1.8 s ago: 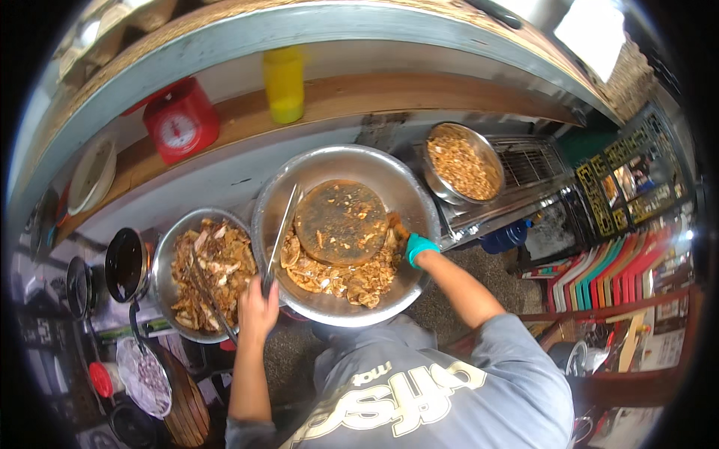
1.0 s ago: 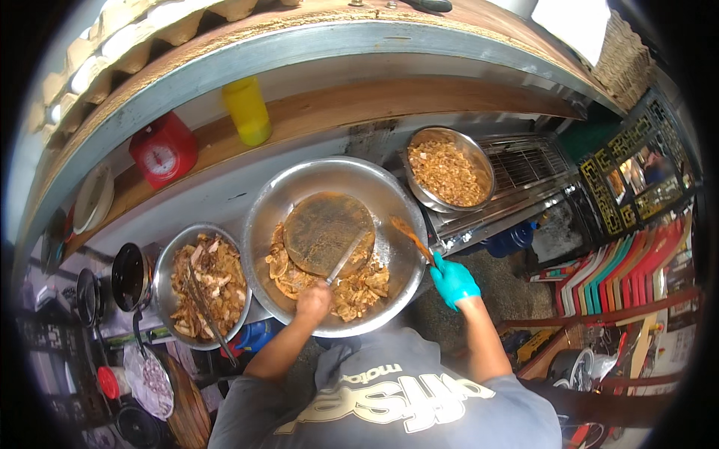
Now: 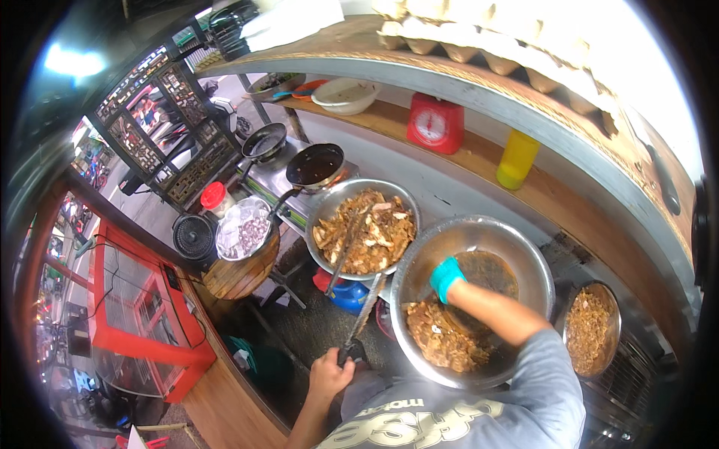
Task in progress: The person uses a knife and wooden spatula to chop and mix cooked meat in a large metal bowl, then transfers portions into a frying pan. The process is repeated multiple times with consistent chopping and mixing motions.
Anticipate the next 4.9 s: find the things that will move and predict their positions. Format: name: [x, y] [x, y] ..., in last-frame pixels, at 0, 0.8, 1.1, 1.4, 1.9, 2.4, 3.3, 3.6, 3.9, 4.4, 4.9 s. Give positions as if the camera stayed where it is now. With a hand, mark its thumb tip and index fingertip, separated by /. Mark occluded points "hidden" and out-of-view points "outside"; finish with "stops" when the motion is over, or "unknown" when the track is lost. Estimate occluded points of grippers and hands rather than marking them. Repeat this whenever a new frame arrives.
black-handled cleaver: [364, 312] [424, 306] stops
wooden spatula: [496, 289] [452, 336] [454, 337] [467, 333] [457, 326] stops
long metal tongs: [345, 249] [345, 235] [333, 231] [347, 250] [360, 250] [286, 196] [283, 177] [308, 237] [328, 266] [345, 275] [297, 204]
left hand: [349, 359]/[340, 353] [358, 275]/[353, 270] [320, 263]/[318, 260] [323, 282]/[319, 285] [327, 273]/[319, 278] [266, 220]/[259, 225] [257, 196]/[256, 192] [296, 256]/[295, 245] [304, 284]/[303, 273] [320, 293]/[315, 290] [275, 239]/[271, 245]
right hand: [442, 288]/[442, 285] [448, 374]/[469, 369] [448, 374]/[463, 376] [467, 359]/[479, 360] [473, 344]/[481, 342] [464, 331]/[472, 326] [405, 321]/[416, 318] [414, 328]/[426, 328] [433, 336]/[444, 335] [441, 326]/[445, 322] [436, 324]/[442, 319]

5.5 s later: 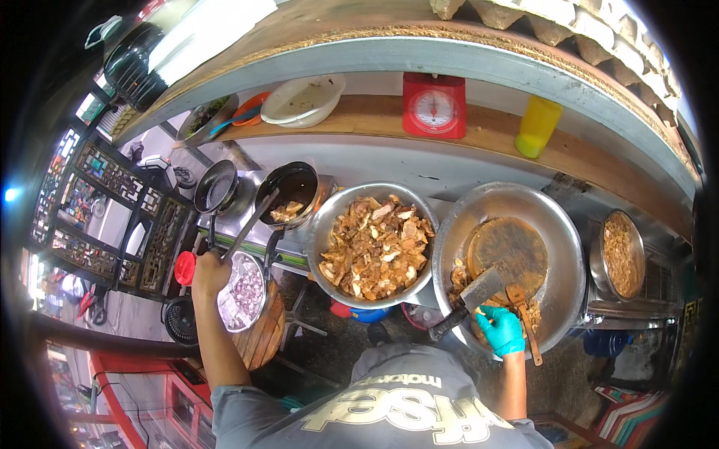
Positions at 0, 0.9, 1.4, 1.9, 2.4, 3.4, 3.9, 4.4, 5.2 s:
wooden spatula: [526, 322] [526, 322] [526, 322] [526, 322] [526, 322] [524, 309] [522, 310] [492, 291] [393, 252]
long metal tongs: [249, 226] [370, 273] [271, 231] [256, 231] [253, 230] [352, 297] [361, 305] [363, 305] [338, 303]
small cooked meat piece: hidden hidden [287, 192] [302, 183] stops
left hand: [227, 258]/[219, 262] [347, 306]/[342, 306] [259, 261]/[252, 266] [228, 257]/[224, 254] [230, 258]/[223, 256] [316, 319]/[309, 317] [333, 343]/[324, 339] [344, 352]/[337, 352] [323, 358]/[318, 361]
right hand: [479, 318]/[483, 310] [488, 314]/[488, 307] [480, 315]/[483, 306] [467, 325]/[472, 317] [465, 324]/[469, 315] [511, 341]/[525, 332] [523, 332]/[527, 335] [499, 304]/[503, 303] [428, 264]/[436, 260]

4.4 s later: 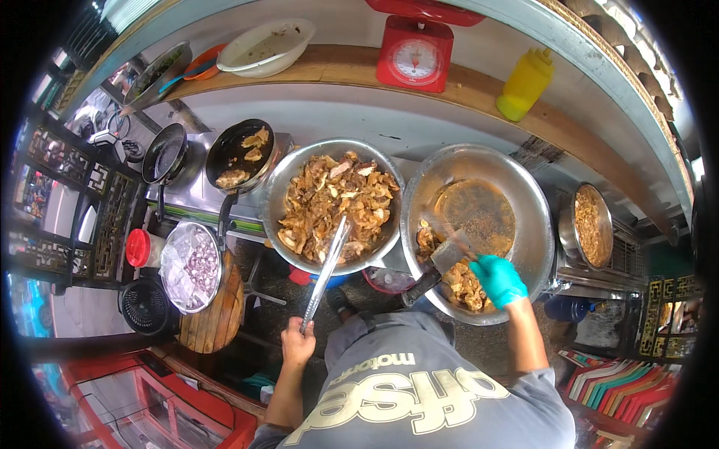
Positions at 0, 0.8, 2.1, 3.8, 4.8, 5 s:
wooden spatula: [470, 254] [361, 213] [417, 206] [394, 211] [235, 170] [236, 160]
long metal tongs: [326, 272] [301, 271] [301, 236] [218, 186] [200, 188] [197, 182]
large cooked meat slab with skin: hidden hidden [318, 174] [244, 159] [231, 158] [233, 154]
left hand: [311, 324]/[303, 324] [291, 333]/[286, 337] [296, 309]/[298, 314] [193, 220]/[186, 227] [180, 227]/[181, 227] [174, 218]/[176, 221]
right hand: [473, 267]/[476, 266] [396, 225]/[403, 221] [428, 236]/[427, 226] [416, 245]/[417, 232] [271, 166]/[271, 164] [280, 168]/[281, 165]

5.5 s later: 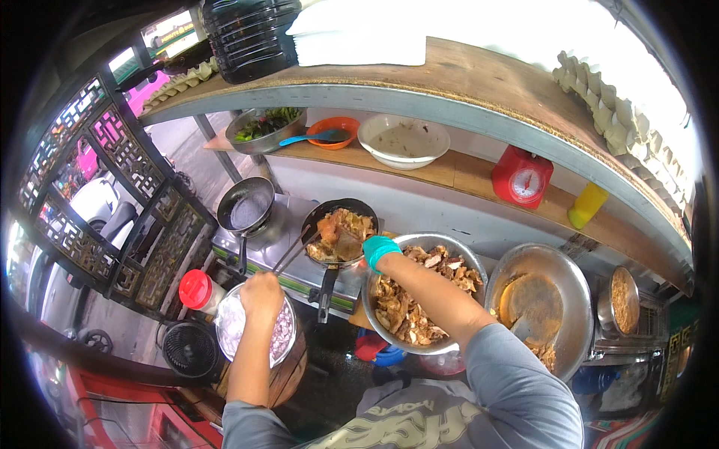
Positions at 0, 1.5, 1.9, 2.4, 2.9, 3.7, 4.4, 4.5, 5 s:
wooden spatula: [353, 247] [360, 240] [409, 238] [488, 283] [506, 302] [496, 317] [469, 296] [472, 291] [509, 311]
long metal tongs: [293, 251] [304, 249] [312, 267] [404, 336] [415, 333] [399, 341] [412, 332] [416, 328] [439, 310]
left hand: [270, 285]/[269, 284] [284, 278]/[279, 279] [288, 307]/[282, 301] [388, 361]/[379, 355] [395, 370]/[389, 370] [387, 363]/[378, 366] [380, 362]/[370, 360] [389, 349]/[384, 349] [411, 309]/[407, 305]
right hand: [367, 263]/[371, 255] [391, 248]/[389, 246] [426, 259]/[427, 255] [505, 309]/[502, 296] [522, 326]/[518, 314] [510, 341]/[508, 340] [485, 307]/[485, 306] [490, 303]/[490, 302] [526, 331]/[525, 332]

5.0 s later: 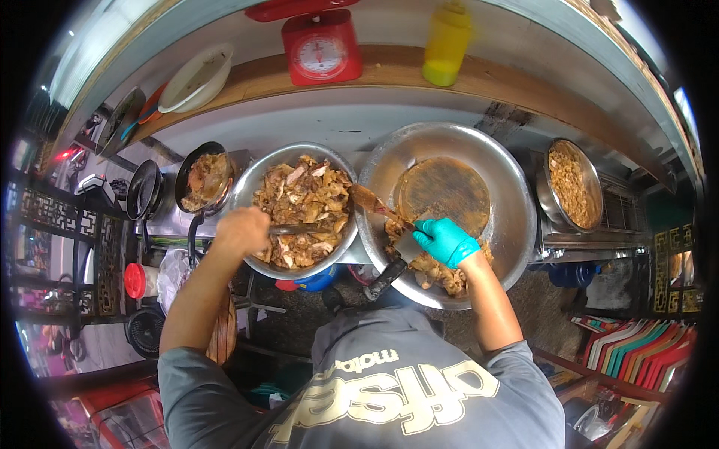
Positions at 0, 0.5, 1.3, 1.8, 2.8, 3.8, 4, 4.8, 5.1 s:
wooden spatula: [386, 212] [428, 223] [332, 202] [338, 224] [334, 185] [337, 216] [312, 246] [304, 207] [314, 206]
long metal tongs: [294, 229] [267, 245] [284, 251] [290, 263] [246, 251] [269, 254] [248, 267] [226, 285] [238, 272]
left hand: [256, 237]/[256, 233] [234, 291]/[233, 292] [255, 281]/[254, 278] [281, 311]/[277, 313] [249, 301]/[241, 301] [264, 306]/[262, 306] [246, 317]/[245, 323] [224, 330]/[220, 337] [234, 300]/[234, 302]
right hand: [417, 235]/[420, 235] [450, 252]/[446, 246] [349, 208]/[346, 201] [359, 224]/[355, 216] [360, 207]/[356, 186] [353, 231]/[346, 220] [337, 260]/[326, 246] [321, 225]/[315, 215] [333, 220]/[325, 207]

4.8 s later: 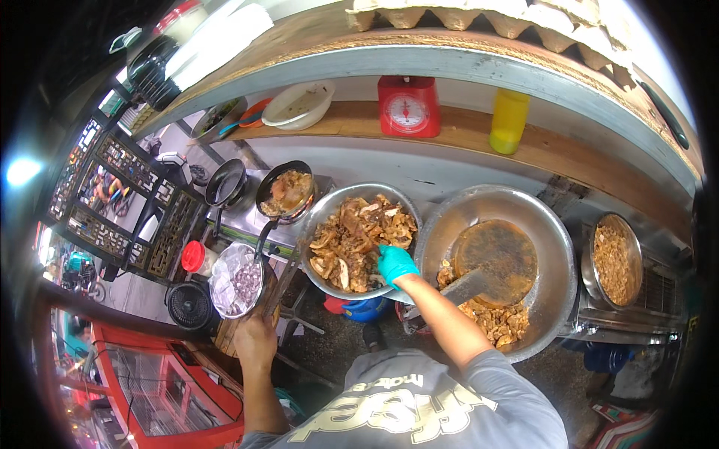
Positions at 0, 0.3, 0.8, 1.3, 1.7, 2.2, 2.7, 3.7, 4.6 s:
wooden spatula: [371, 240] [379, 241] [387, 242] [409, 244] [384, 249] [391, 248] [410, 242] [376, 225] [286, 193]
long metal tongs: [284, 283] [298, 277] [304, 242] [295, 240] [288, 266] [306, 259] [303, 263] [253, 207] [228, 212]
left hand: [269, 319]/[262, 324] [286, 299]/[285, 301] [272, 257]/[268, 259] [263, 254]/[261, 255] [254, 293]/[245, 294] [276, 275]/[266, 275] [267, 295]/[263, 298] [243, 227]/[242, 224] [214, 234]/[216, 232]
right hand: [382, 259]/[378, 249] [393, 257]/[389, 244] [409, 268]/[406, 250] [430, 276]/[429, 257] [403, 269]/[400, 252] [410, 274]/[408, 258] [430, 277]/[430, 258] [406, 255]/[399, 231] [298, 191]/[298, 188]

